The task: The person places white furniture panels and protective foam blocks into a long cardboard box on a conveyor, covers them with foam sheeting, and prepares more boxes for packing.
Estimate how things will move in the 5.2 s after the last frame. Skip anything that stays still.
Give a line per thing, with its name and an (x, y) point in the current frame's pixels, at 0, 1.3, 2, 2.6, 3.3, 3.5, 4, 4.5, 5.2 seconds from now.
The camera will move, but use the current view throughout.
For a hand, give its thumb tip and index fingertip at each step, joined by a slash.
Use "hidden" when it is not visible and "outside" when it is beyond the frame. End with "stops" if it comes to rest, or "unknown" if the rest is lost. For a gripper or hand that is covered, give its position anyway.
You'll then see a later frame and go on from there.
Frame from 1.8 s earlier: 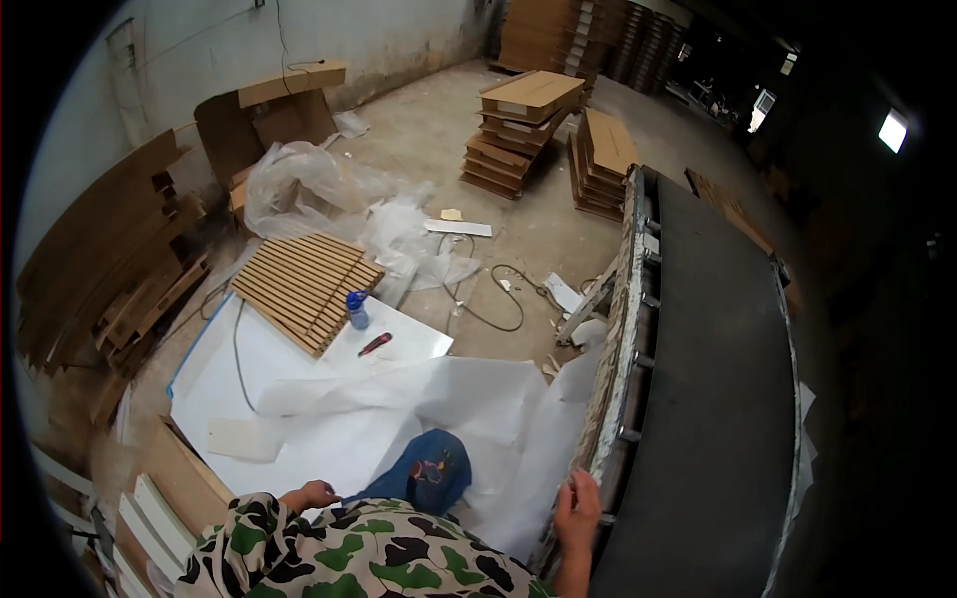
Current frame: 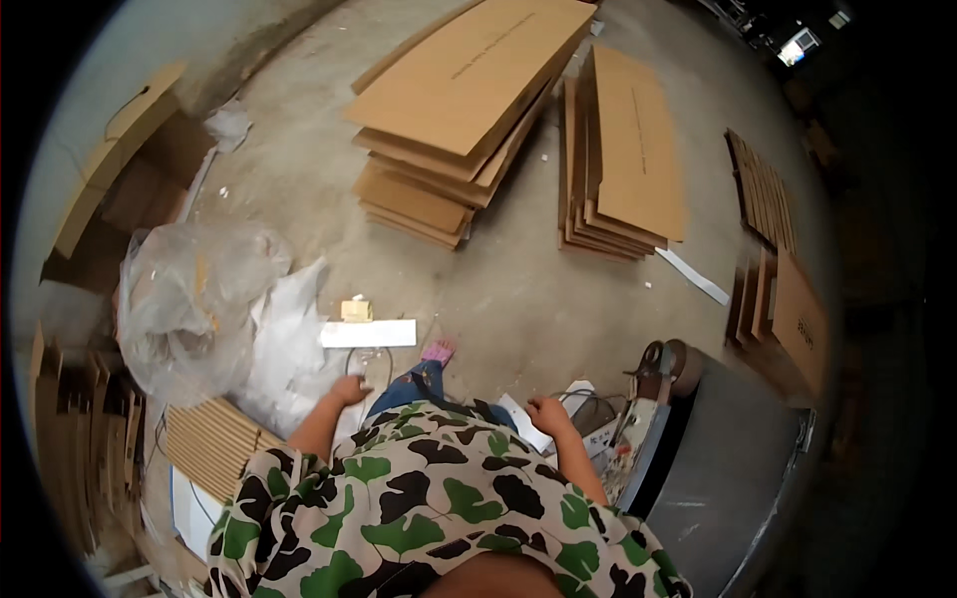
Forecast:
stack of long cardboard boxes: (624, 149) (614, 216) (643, 199) (691, 195) (700, 196) (726, 212) (775, 338) (759, 411) (743, 475)
left hand: (376, 395)/(367, 387) (530, 257)/(526, 252) (567, 204)/(565, 217) (599, 138)/(593, 162) (640, 108)/(639, 113) (653, 111)/(655, 117) (715, 194)/(715, 208) (821, 308)/(800, 301) (761, 321)/(731, 326)
right hand: (526, 406)/(529, 401) (585, 261)/(580, 262) (627, 251)/(622, 250) (693, 280)/(689, 279) (717, 253)/(709, 260) (748, 259)/(742, 270) (818, 397)/(813, 403) (714, 514)/(706, 509) (699, 596)/(698, 595)

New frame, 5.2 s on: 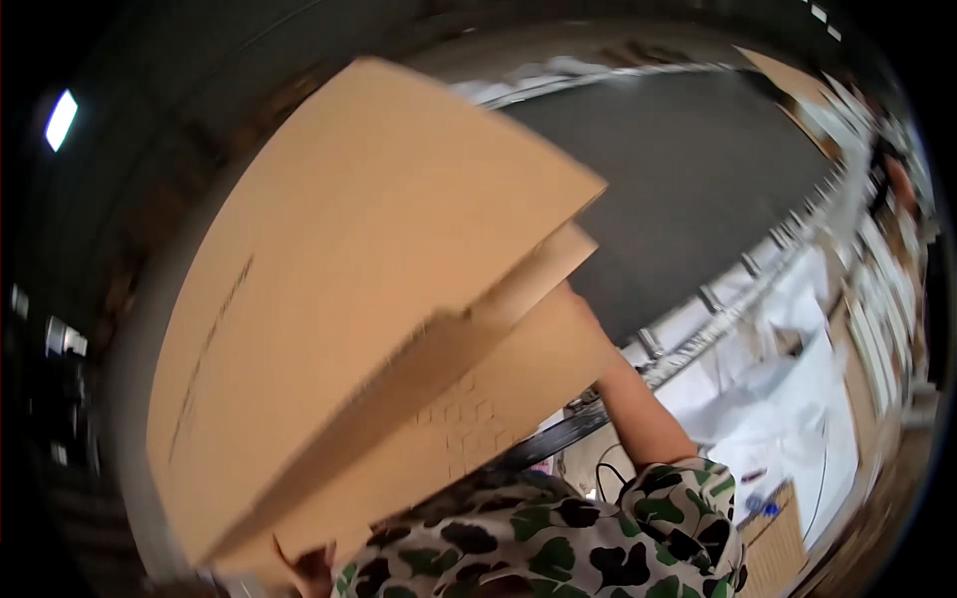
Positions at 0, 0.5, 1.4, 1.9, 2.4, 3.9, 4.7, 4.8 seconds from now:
stack of long cardboard boxes: (374, 314) (333, 341) (390, 259) (268, 372) stops
long foam-lined cardboard box: (209, 574) (209, 574) (209, 574) (209, 574) (209, 574) (274, 580) (215, 530) (212, 528)
left hand: (272, 535)/(300, 520) (293, 566)/(319, 550) (341, 418)/(337, 417) (378, 534)/(380, 532) outside (368, 590)/(388, 583) (274, 596)/(270, 584) outside/(265, 594)
right hand: (544, 296)/(543, 280) (567, 290)/(566, 284) (641, 245)/(638, 249) (569, 445)/(577, 447) (364, 515)/(374, 516) (246, 518)/(248, 526) outside outside

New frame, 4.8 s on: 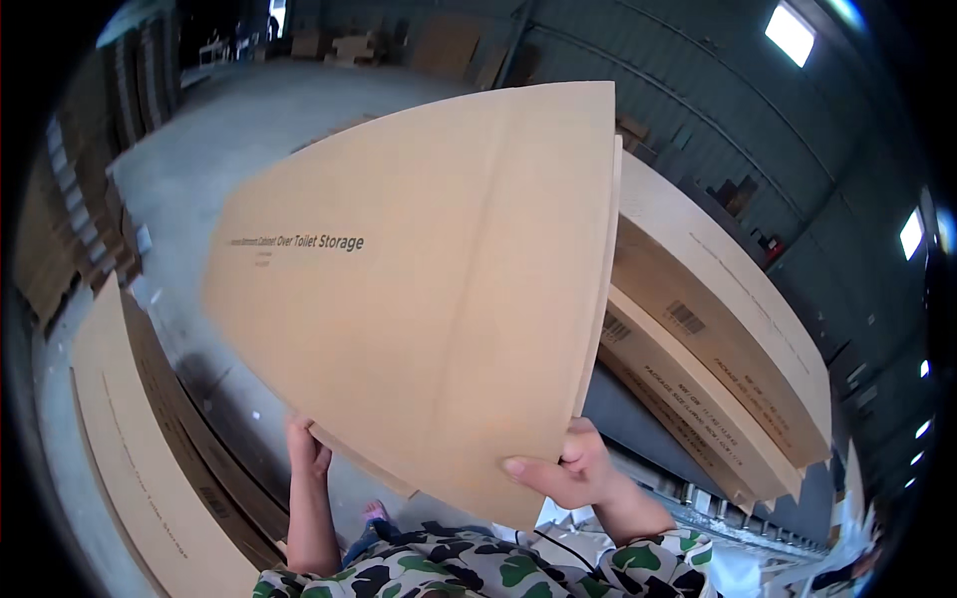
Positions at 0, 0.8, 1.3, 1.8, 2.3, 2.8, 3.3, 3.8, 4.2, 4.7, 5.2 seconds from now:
long foam-lined cardboard box: (419, 292) (676, 213) (834, 440) stops
long foam-lined cardboard box: (142, 463) (142, 463) (142, 463) (169, 492) (160, 496) (217, 464) (277, 443) (755, 455) outside (819, 593) (793, 553)
left hand: (317, 408)/(317, 386) (751, 577)/(778, 524) (294, 584)/(293, 581) outside outside (187, 544)/(206, 534) unknown
right hand: (516, 465)/(507, 456) (866, 487)/(864, 472) (524, 543)/(518, 531) (351, 581)/(350, 570) (278, 573)/(289, 576) (260, 536)/(287, 527) outside unknown

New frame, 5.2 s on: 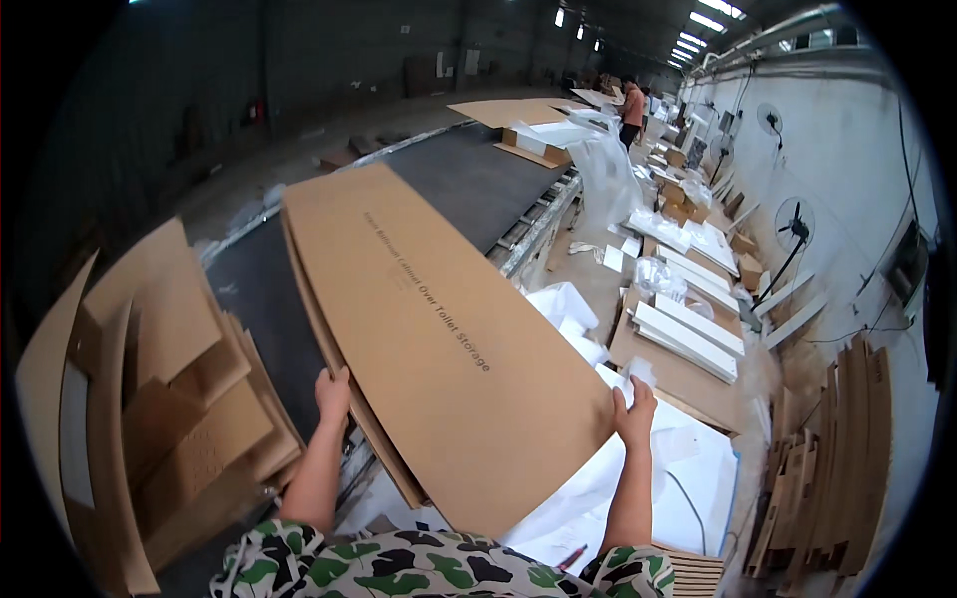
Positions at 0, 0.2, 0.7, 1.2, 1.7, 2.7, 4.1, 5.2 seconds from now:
long foam-lined cardboard box: (441, 336) (441, 315) (457, 240) (462, 192) (463, 203) (451, 210) (445, 225) (462, 191)
left hand: (344, 369)/(342, 370) (361, 352)/(350, 346) (409, 279)/(392, 287) (442, 231)/(428, 219) (510, 228)/(498, 229) (411, 173)/(390, 162) (432, 266)/(420, 277) (563, 187)/(565, 183)
right hand: (615, 392)/(632, 377) (591, 440)/(600, 441) (586, 320)/(573, 332) (592, 245)/(581, 257) (578, 187)/(575, 191) (530, 230)/(506, 220) (540, 198)/(542, 197) (604, 413)/(612, 427)

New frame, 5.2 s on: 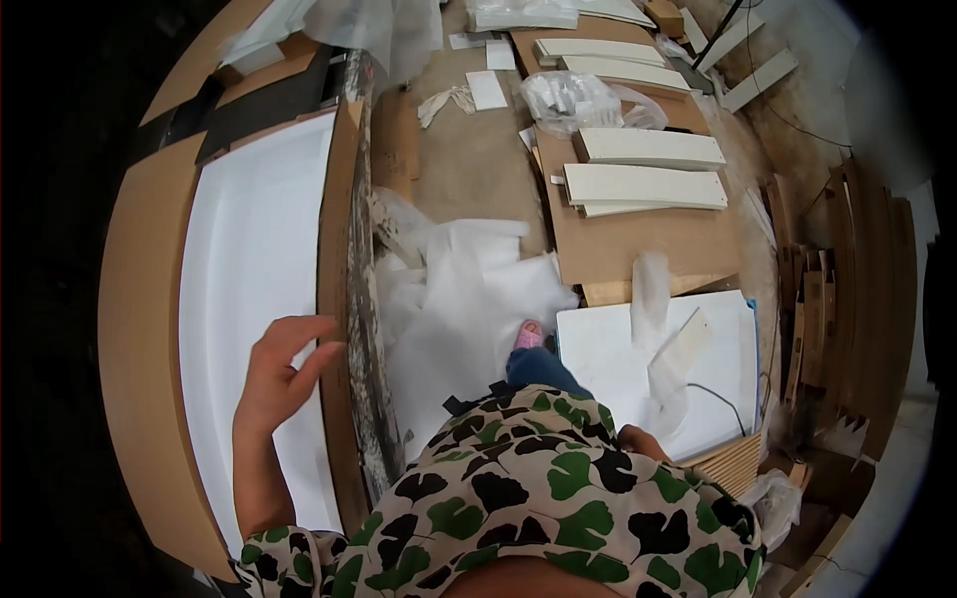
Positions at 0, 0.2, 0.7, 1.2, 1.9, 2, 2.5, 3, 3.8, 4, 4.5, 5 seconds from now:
white foam block: hidden hidden hidden hidden hidden hidden hidden hidden (600, 201) (596, 200) (607, 160) (603, 150)
pair of long white furniture panels: (644, 185) (644, 185) (644, 185) (644, 185) (644, 185) (644, 185) (644, 185) (646, 185) (648, 184) (642, 189) (641, 158) (644, 158)
left hand: (332, 351)/(328, 327) (440, 269)/(436, 248) (519, 212)/(508, 207) (544, 95)/(543, 96) (549, 90)/(546, 94) (555, 92)/(551, 95) (516, 113)/(514, 111) (516, 90)/(516, 91) (586, 168)/(581, 170) (590, 177)/(584, 178) (602, 142)/(602, 137) (603, 140)/(596, 136)
right hand: (607, 441)/(621, 446) (617, 353)/(620, 356) (636, 355)/(635, 369) (592, 320)/(594, 327) (576, 139)/(574, 145) (573, 135)/(572, 141) (567, 114)/(564, 117) (552, 117)/(555, 118) (590, 189)/(585, 205) (585, 186)/(580, 203) (601, 151)/(595, 157) (593, 143)/(595, 156)

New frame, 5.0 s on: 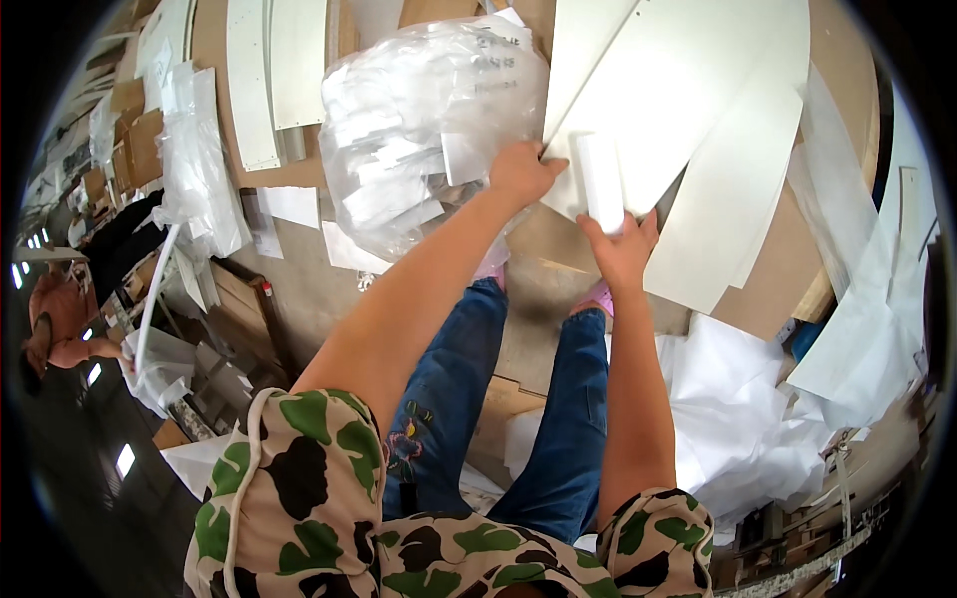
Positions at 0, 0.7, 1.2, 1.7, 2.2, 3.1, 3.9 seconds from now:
white foam block: (600, 182) (710, 466) (743, 562) outside outside outside outside
pair of long white furniture panels: (658, 82) (759, 202) (891, 467) (803, 467) outside outside outside
left hand: (565, 166)/(541, 165) (623, 407)/(625, 381) (708, 504)/(703, 493) (728, 196)/(708, 200) (804, 531)/(791, 505) outside outside
right hand: (585, 222)/(611, 213) (685, 489)/(685, 449) (719, 570)/(734, 536) outside outside outside outside

